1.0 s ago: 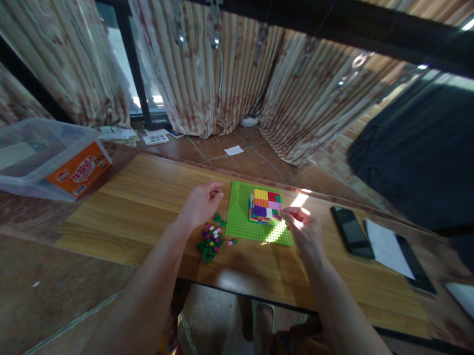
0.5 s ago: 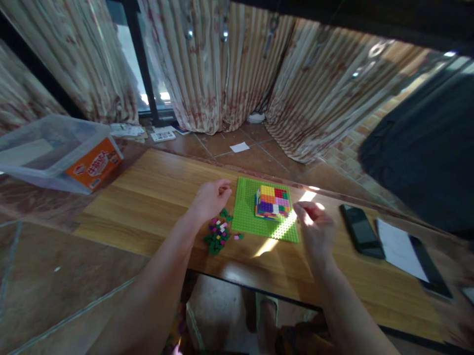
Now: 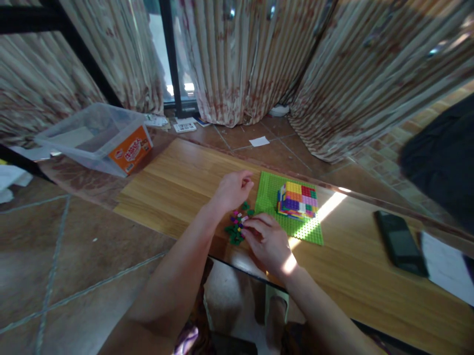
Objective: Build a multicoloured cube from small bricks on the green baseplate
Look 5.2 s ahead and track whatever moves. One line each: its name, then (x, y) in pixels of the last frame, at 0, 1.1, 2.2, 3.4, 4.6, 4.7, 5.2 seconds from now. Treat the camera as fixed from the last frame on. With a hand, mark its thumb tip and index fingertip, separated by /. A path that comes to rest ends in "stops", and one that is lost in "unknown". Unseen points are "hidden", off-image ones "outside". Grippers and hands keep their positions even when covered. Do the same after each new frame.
small brick: hidden hidden hidden hidden (275, 223) (286, 217) (312, 211)
left hand: (251, 183)/(253, 176) (251, 183)/(253, 177) (264, 196)/(267, 191) (270, 203)/(273, 194) (257, 190)/(261, 183) (257, 190)/(261, 183) (264, 196)/(267, 188)
right hand: (244, 229)/(241, 226) (313, 208)/(309, 207) (319, 209)/(317, 206) (320, 203)/(319, 204) (279, 227)/(273, 225) (291, 222)/(285, 219) (318, 213)/(314, 213)

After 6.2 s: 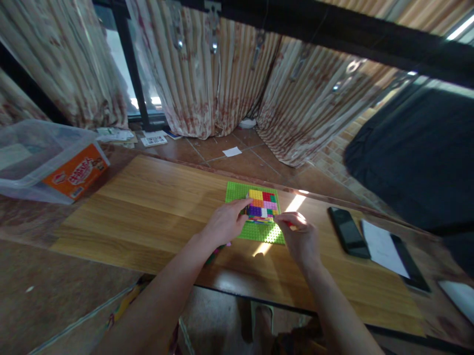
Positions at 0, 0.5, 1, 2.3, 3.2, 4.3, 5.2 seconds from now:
small brick: hidden hidden (222, 244) (278, 216) hidden hidden hidden
left hand: (245, 216)/(254, 200) (240, 210)/(245, 194) (233, 207)/(236, 196) (237, 211)/(241, 201) (221, 199)/(223, 190) (235, 239)/(220, 215) (187, 196)/(187, 199)
right hand: (278, 219)/(275, 223) (270, 226)/(266, 225) (224, 247)/(221, 244) (280, 218)/(278, 219) (280, 223)/(277, 223) (293, 223)/(283, 220) (284, 218)/(279, 212)

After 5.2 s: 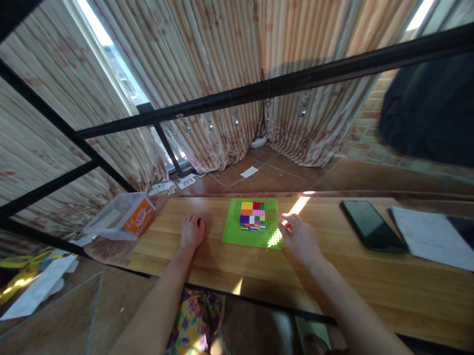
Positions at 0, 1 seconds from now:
left hand: (202, 220)/(204, 222) (270, 203)/(265, 203)
right hand: (280, 223)/(277, 218) (291, 227)/(287, 222)

